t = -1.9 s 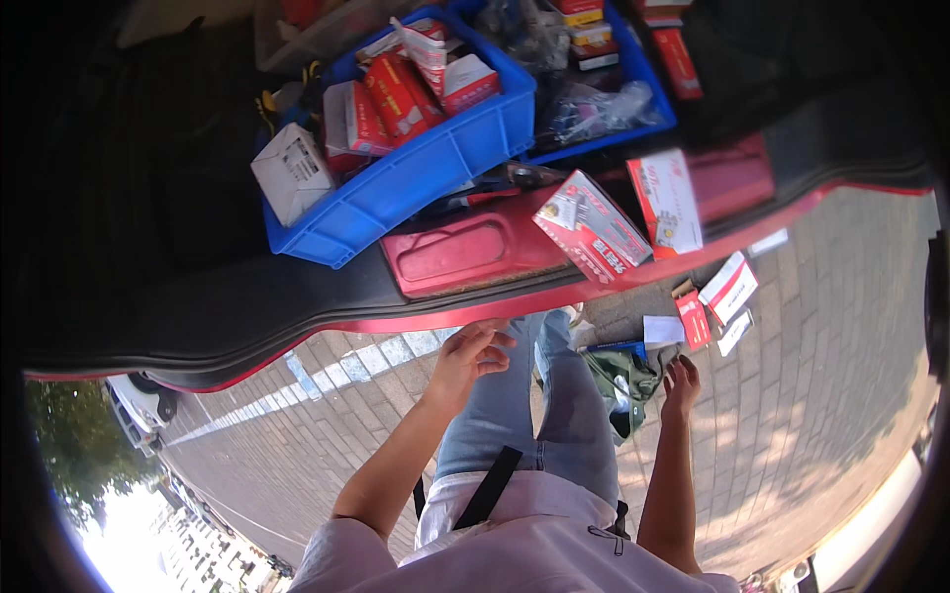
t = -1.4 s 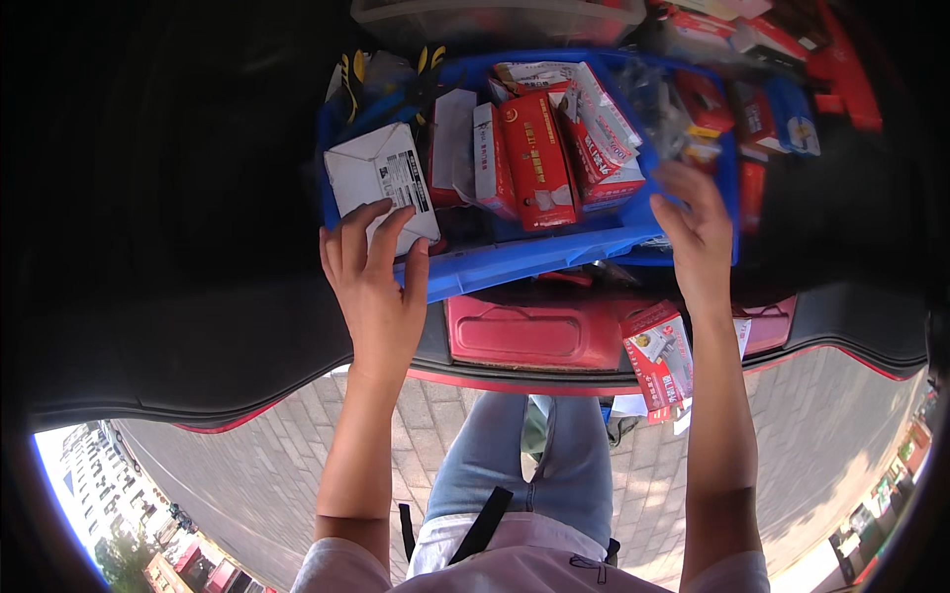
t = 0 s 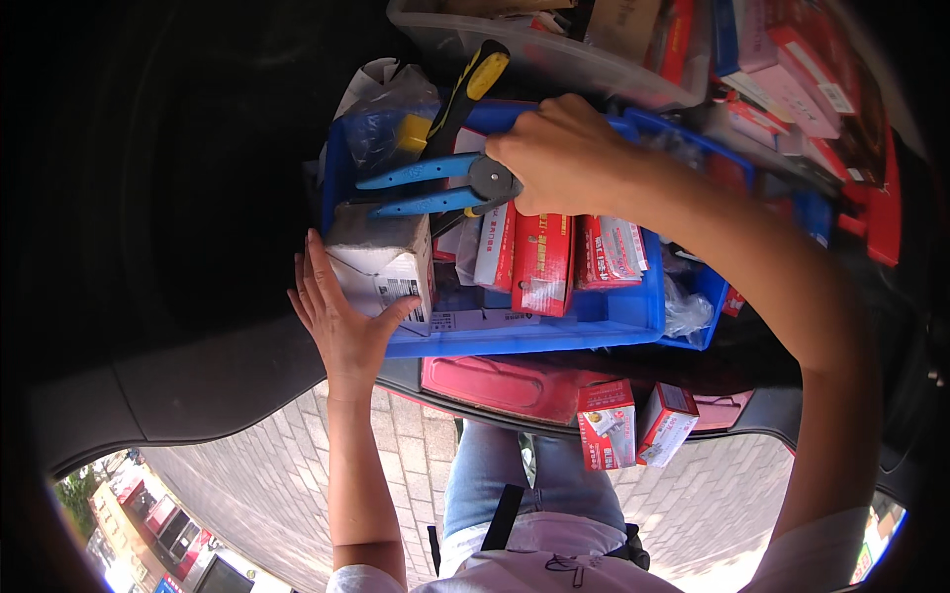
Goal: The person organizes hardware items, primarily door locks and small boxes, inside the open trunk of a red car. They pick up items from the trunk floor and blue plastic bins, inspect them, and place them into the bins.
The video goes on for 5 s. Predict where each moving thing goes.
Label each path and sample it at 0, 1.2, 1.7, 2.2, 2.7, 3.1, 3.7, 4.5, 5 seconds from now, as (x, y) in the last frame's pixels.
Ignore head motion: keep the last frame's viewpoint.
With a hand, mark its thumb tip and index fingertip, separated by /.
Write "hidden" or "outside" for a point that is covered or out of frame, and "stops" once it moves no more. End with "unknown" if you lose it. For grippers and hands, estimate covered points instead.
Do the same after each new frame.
worn red and white TOP carton: (382, 264) (396, 252) (553, 279) (546, 288) (540, 277) (534, 267) (525, 252) (425, 494) (473, 419)
blue-handled pliers: (445, 184) (800, 434) (700, 554) (549, 530) (539, 480) (531, 460) (550, 448) stops
yellow and black rivet gun: (457, 111) (733, 317) (717, 461) (547, 511) (546, 468) (537, 436) stops
left hand: (423, 300)/(311, 232) (387, 294)/(310, 193) (505, 316)/(593, 256) (533, 287)/(614, 263) (532, 211)/(603, 197) (548, 255)/(618, 224) (530, 253)/(613, 209) (424, 541)/(421, 579) (449, 462)/(404, 383)
right hand: (538, 191)/(520, 162) (750, 458)/(770, 456) (659, 551)/(665, 557) (548, 524)/(542, 529) (540, 471)/(535, 473) (532, 459)/(525, 459) (527, 468)/(528, 464) (475, 513)/(476, 452) (473, 427)/(530, 354)

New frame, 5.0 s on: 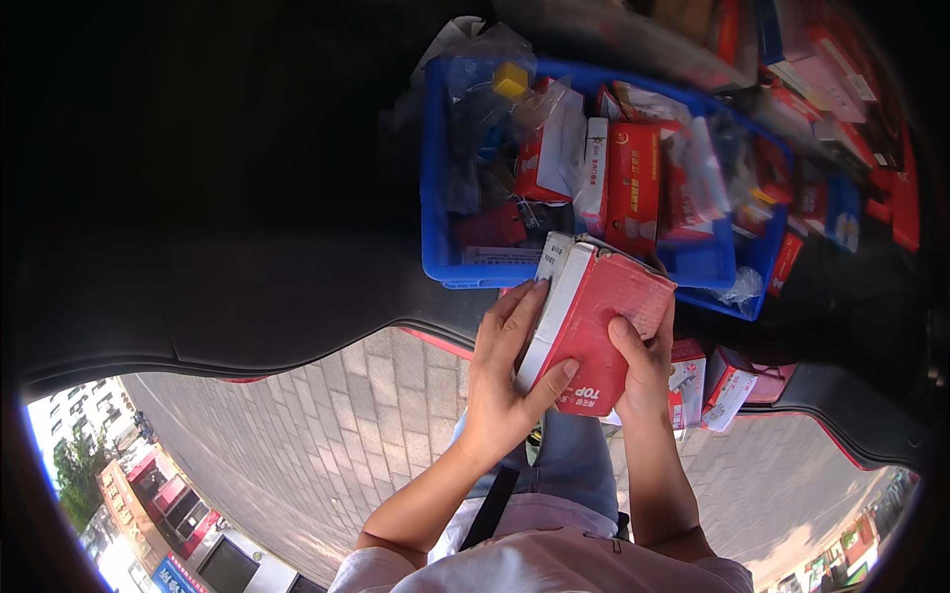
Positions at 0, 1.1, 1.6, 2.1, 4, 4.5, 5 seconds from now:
worn red and white TOP carton: (597, 326) (535, 421) (514, 395) (489, 500) (583, 436) (517, 452) (493, 446)
blue-handled pliers: (586, 427) (586, 427) (579, 433) (659, 543) (738, 232) (451, 173) (371, 189)
left hand: (575, 373)/(529, 285) (559, 412)/(535, 389) (537, 379)/(515, 368) (496, 483)/(486, 482) (564, 417)/(564, 405) (482, 440)/(513, 422) (452, 437)/(491, 423)
right hand: (613, 320)/(644, 261) (590, 437)/(588, 435) (580, 425)/(571, 428) (653, 555)/(657, 528) (776, 220)/(718, 208) (432, 135)/(429, 160) (356, 171)/(346, 179)

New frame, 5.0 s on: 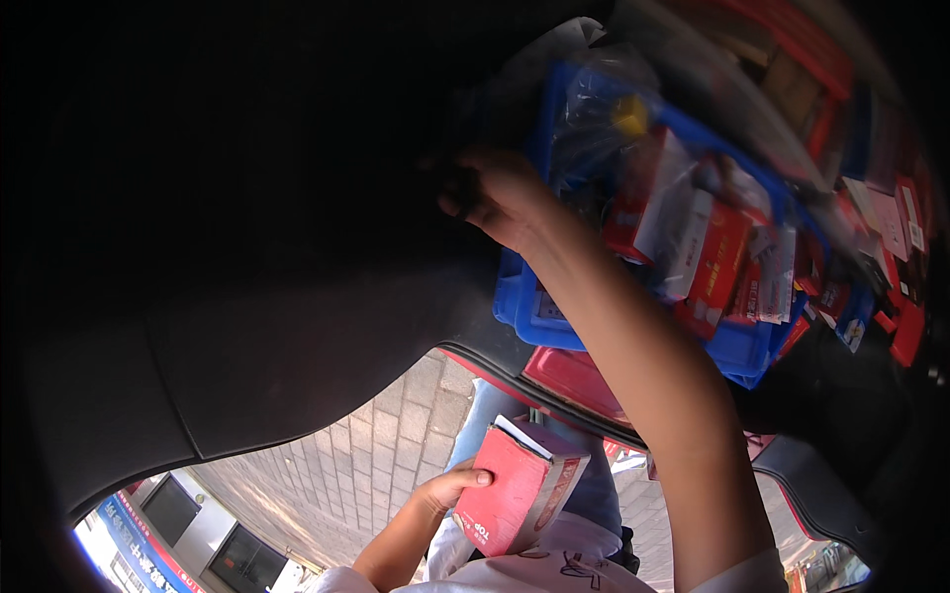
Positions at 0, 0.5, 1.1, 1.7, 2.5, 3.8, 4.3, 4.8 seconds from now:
worn red and white TOP carton: (518, 486) (514, 471) (526, 472) (703, 424) (672, 387) (682, 387) (575, 392) (511, 323)
red box with yellow lettering: (717, 267) (717, 267) (717, 267) (717, 267) (717, 267) (717, 267) (717, 267) (746, 237)
slim red box with white edge: (687, 245) (687, 245) (687, 245) (687, 245) (687, 245) (687, 245) (687, 245) (695, 221)
left hand: (485, 478)/(512, 457) (481, 455)/(509, 439) (495, 466)/(529, 426) (684, 454)/(662, 350) (654, 394)/(653, 314) (678, 395)/(626, 319) (543, 433)/(519, 358) (471, 354)/(438, 288)
right hand: (454, 152)/(435, 158) (468, 143)/(444, 155) (761, 197)/(692, 177) (703, 476)/(701, 395) (691, 399)/(690, 339) (686, 396)/(717, 343) (728, 279)/(763, 237) (698, 259)/(731, 208)

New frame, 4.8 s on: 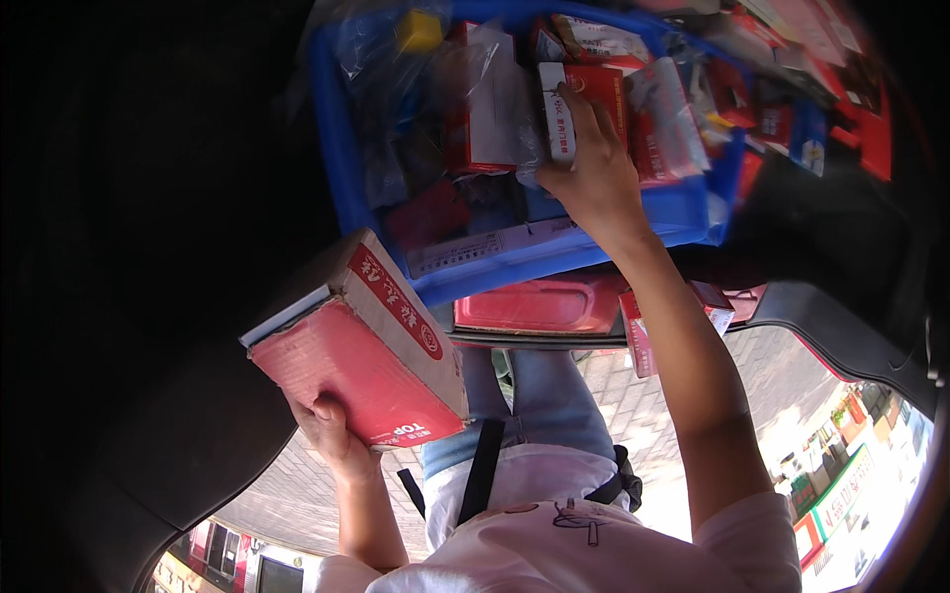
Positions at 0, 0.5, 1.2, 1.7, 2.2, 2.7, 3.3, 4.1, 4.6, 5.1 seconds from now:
worn red and white TOP carton: (361, 348) (394, 293) (406, 271) (392, 270) (408, 280) (466, 320) (749, 318) (738, 201) (791, 155) hidden
red box with yellow lettering: (600, 111) (582, 116) (585, 131) stops
torn red and white door lock box: (667, 123) (667, 123) (674, 117) (654, 113) (652, 110) (651, 127) stops
left hand: (314, 411)/(296, 345) (365, 308)/(319, 246) (368, 286)/(342, 232) (347, 287)/(327, 234) (370, 302)/(336, 239) (434, 372)/(332, 292) (766, 344)/(713, 260) (729, 270)/(739, 232) (572, 171)/(532, 123) unknown
right hand: (554, 165)/(566, 87) (572, 176)/(637, 115) (688, 120)/(690, 127) (658, 156)/(689, 120) (651, 150)/(683, 125) (504, 433)/(539, 269) (757, 373)/(743, 306) (759, 214)/(748, 191) (813, 188)/(795, 167) unknown

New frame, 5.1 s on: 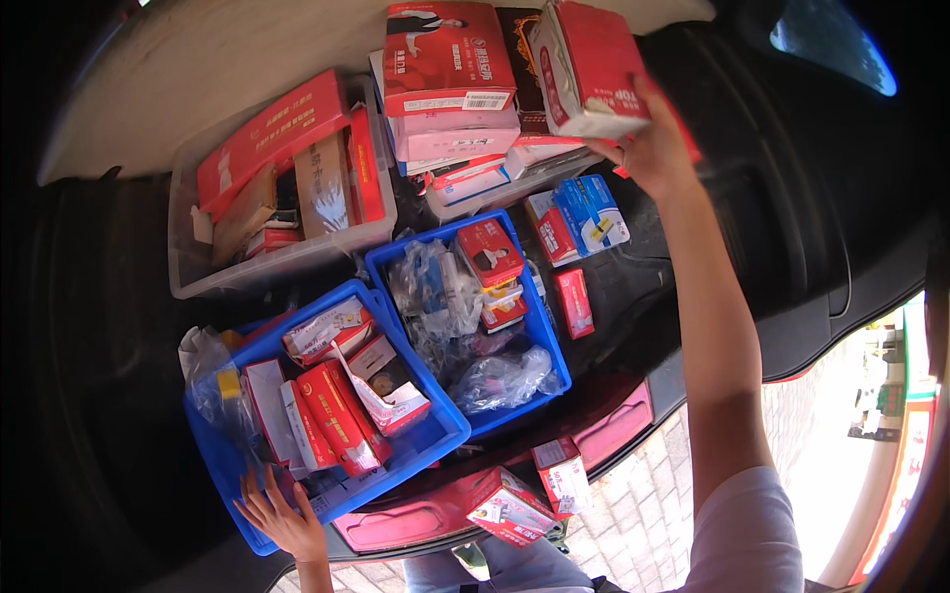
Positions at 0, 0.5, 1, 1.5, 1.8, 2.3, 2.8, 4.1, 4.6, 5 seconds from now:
red box with yellow lettering: (341, 418) (341, 418) (341, 418) (341, 418) (341, 418) (337, 409) (355, 366) (365, 415) (381, 437) (389, 423)
slim red box with white edge: (304, 425) (304, 425) (304, 425) (304, 425) (304, 425) (300, 417) hidden (229, 449) (173, 328) (178, 322)
right hand: (634, 81)/(614, 84) (590, 220)/(605, 204) (525, 315)/(537, 295) (374, 427)/(386, 389) (366, 489)/(384, 473) (327, 455)/(355, 406) (364, 445)/(374, 401) (376, 457)/(393, 417) (378, 475)/(388, 433) (381, 463)/(397, 418)

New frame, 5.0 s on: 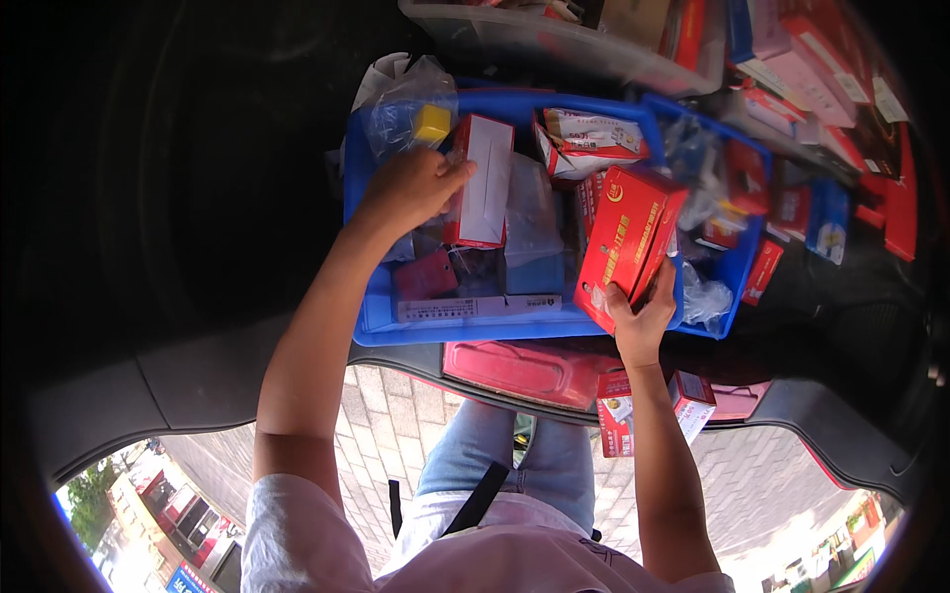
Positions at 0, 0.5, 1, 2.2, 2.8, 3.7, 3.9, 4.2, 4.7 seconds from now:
red box with yellow lettering: (629, 248) (631, 245) (636, 247) (676, 386) (792, 299) (775, 279) stops
red box with plain white side: (479, 181) (483, 175) (495, 205) (729, 339) (766, 314) hidden hidden hidden hidden
torn red and white door lock box: (589, 200) (589, 200) (589, 200) (589, 200) (589, 200) (589, 200) (613, 216) (614, 214) (608, 203)
left hand: (476, 166)/(447, 197) (500, 192)/(459, 184) (467, 230)/(446, 199) (682, 464)/(693, 414) (778, 330)/(761, 293) (688, 329)/(693, 309) (572, 249)/(560, 218) (613, 244)/(585, 202) (650, 214)/(588, 166)
right hand: (606, 284)/(651, 247) (608, 282)/(653, 248) (634, 279)/(661, 245) (716, 465)/(730, 373) (803, 306)/(795, 293) (741, 286)/(750, 258) (634, 232)/(662, 199) (614, 238)/(642, 225) (654, 237)/(652, 215)

